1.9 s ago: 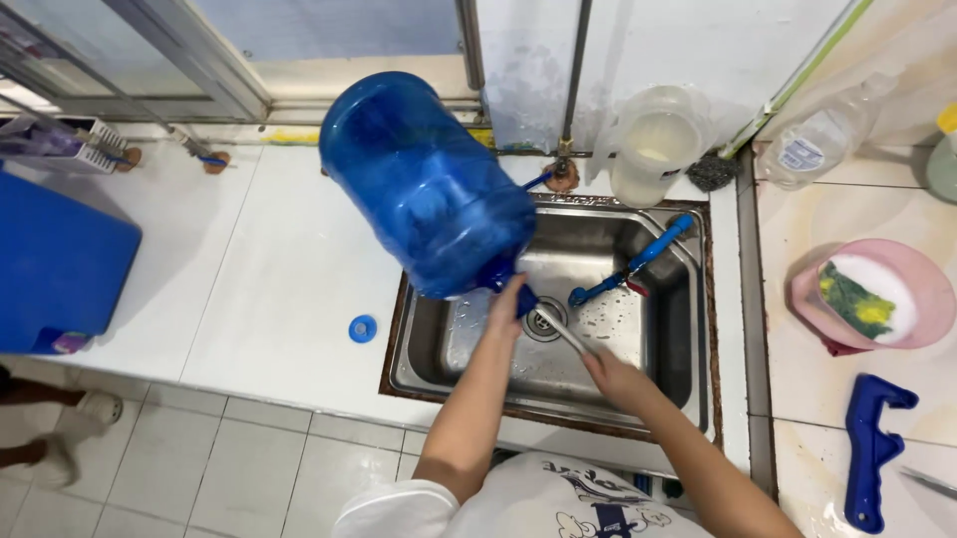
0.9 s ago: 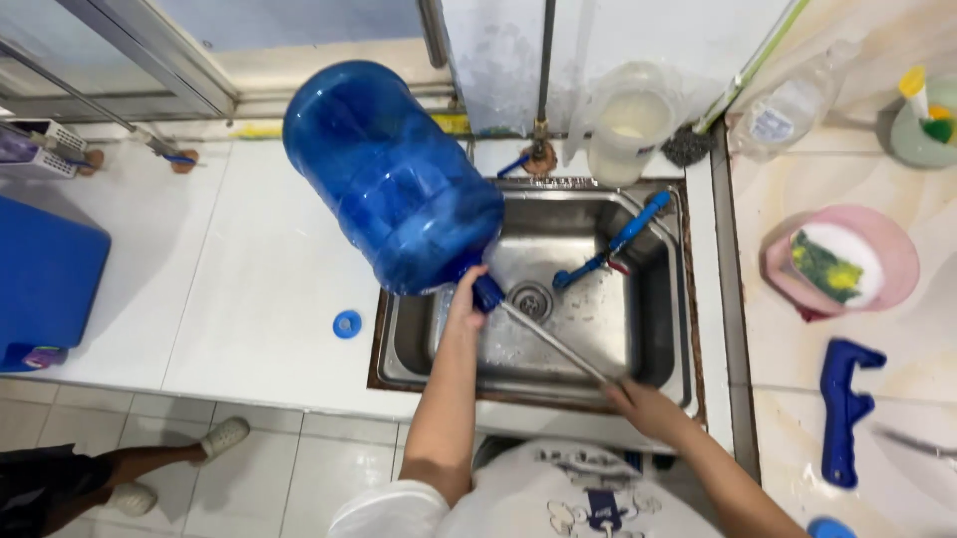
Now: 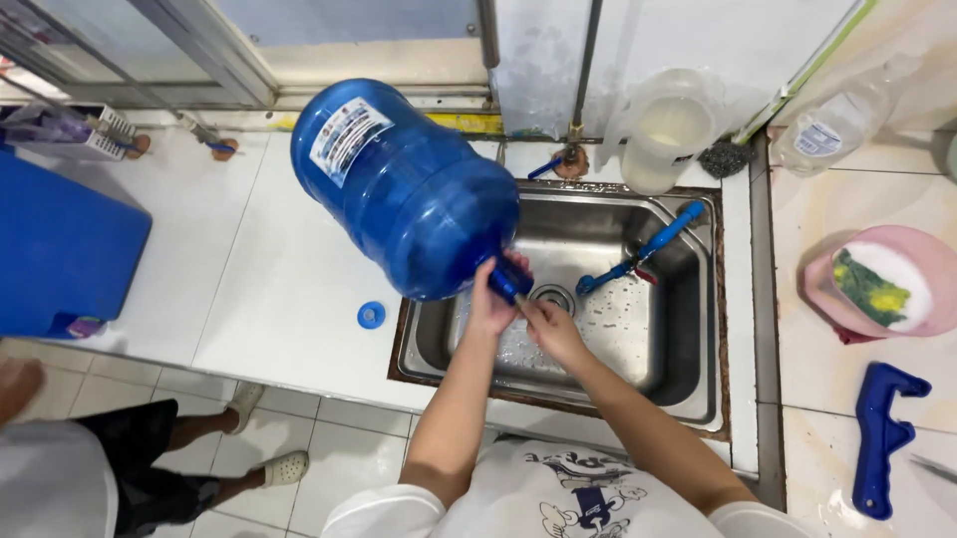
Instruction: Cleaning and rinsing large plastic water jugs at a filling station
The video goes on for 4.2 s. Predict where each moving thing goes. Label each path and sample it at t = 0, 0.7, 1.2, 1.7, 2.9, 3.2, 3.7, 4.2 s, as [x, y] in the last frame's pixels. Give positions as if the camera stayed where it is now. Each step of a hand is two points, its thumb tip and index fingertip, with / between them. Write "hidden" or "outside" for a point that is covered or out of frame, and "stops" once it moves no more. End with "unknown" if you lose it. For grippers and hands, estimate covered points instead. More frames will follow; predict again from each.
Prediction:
blue water jug with white label: [407, 191] [413, 180] [428, 172] [441, 172] [435, 179] [436, 179] [403, 191] [407, 180]
long metal-handled bottle brush: [525, 305] [523, 303] [529, 315] [544, 312] [543, 310] [586, 356] [528, 300] [524, 315]
left hand: [495, 255]/[508, 250] [514, 246]/[496, 268] [504, 252]/[498, 267] [526, 258]/[522, 260] [533, 256]/[517, 272] [527, 265]/[515, 276] [510, 245]/[497, 264] [501, 260]/[500, 265]
right hand: [524, 301]/[518, 318] [511, 299]/[522, 304] [527, 319]/[543, 333] [542, 312]/[540, 304] [542, 313]/[555, 326] [652, 428]/[660, 432] [521, 295]/[523, 312] [535, 334]/[544, 353]

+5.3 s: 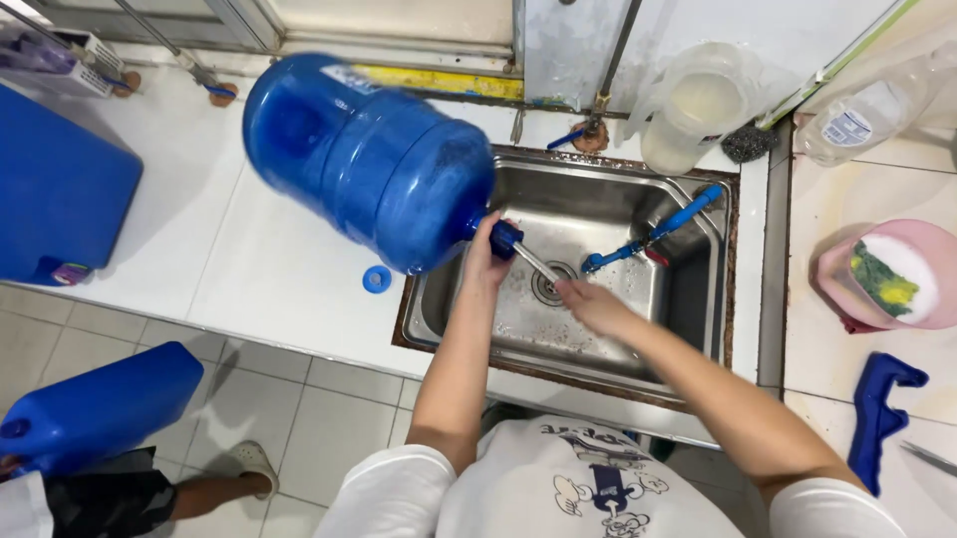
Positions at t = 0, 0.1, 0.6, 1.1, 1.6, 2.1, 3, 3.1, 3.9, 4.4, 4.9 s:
blue water jug with white label: [371, 161] [347, 171] [301, 176] [311, 171] [333, 174] [367, 180] [364, 179] [363, 180] [380, 162] [379, 163] [407, 131]
long metal-handled bottle brush: [538, 265] [571, 302] [620, 268] [609, 288] [561, 297] [544, 277] [506, 274] [498, 270] [511, 274] [493, 273] [566, 340]
left hand: [500, 209]/[506, 217] [480, 194]/[485, 202] [377, 189]/[398, 199] [392, 195]/[413, 207] [431, 200]/[449, 210] [490, 207]/[498, 218] [448, 228]/[479, 232] [463, 221]/[481, 224] [452, 226]/[476, 223] [448, 231]/[471, 218] [463, 236]/[469, 237]
right hand: [554, 284]/[558, 300] [556, 289]/[552, 315] [560, 270]/[575, 266] [539, 282]/[557, 280] [595, 354]/[592, 307] [570, 296]/[568, 279] [502, 279]/[510, 293] [496, 269]/[493, 285] [499, 280]/[507, 290] [490, 275]/[490, 291] [651, 414]/[645, 430]

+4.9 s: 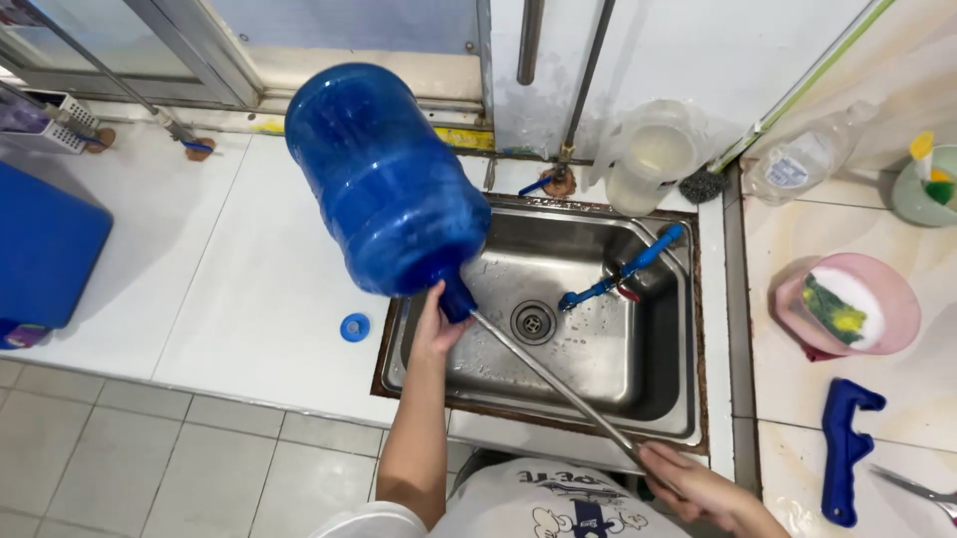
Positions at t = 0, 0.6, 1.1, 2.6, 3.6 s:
blue water jug with white label: [387, 182] [388, 191] [363, 206] [291, 218] [299, 215]
long metal-handled bottle brush: [550, 381] [563, 381] [547, 356] [569, 346] [572, 352]
left hand: [445, 281]/[450, 281] [475, 269]/[474, 273] [467, 270]/[468, 275] [377, 231]/[395, 238] [391, 229]/[407, 233]
right hand: [639, 453]/[634, 470] [654, 456]/[633, 464] [604, 392]/[595, 404] [553, 347]/[567, 350] [569, 362]/[576, 358]

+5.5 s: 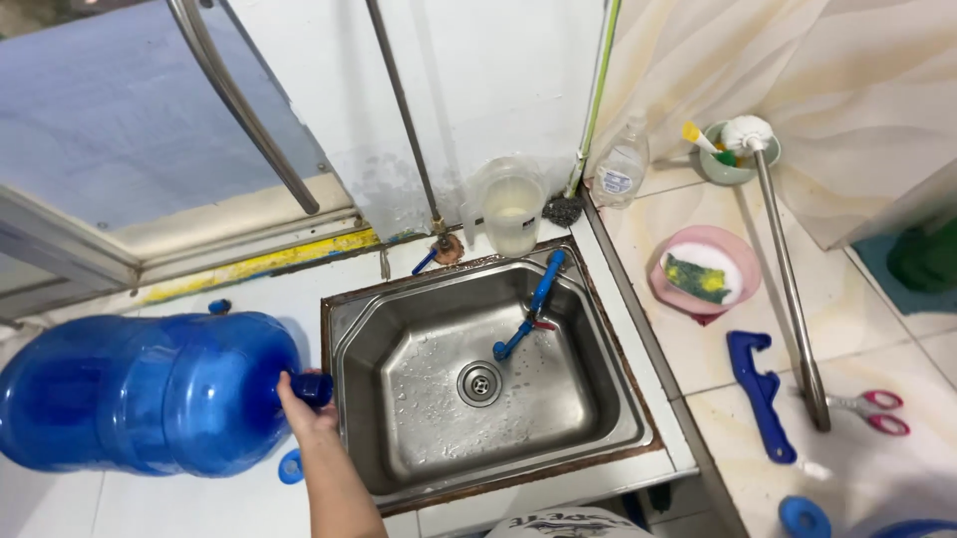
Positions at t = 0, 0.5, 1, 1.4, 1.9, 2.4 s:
blue water jug with white label: [157, 395] [145, 386] [131, 417] [140, 426] [124, 450] [150, 462]
blue water jug: hidden hidden [526, 412] [365, 406] [339, 410] [339, 410]
left hand: [280, 367]/[301, 373] [291, 359]/[308, 371] [282, 400]/[327, 393] [281, 417]/[328, 415] outside/[195, 528] [194, 473]/[212, 453]

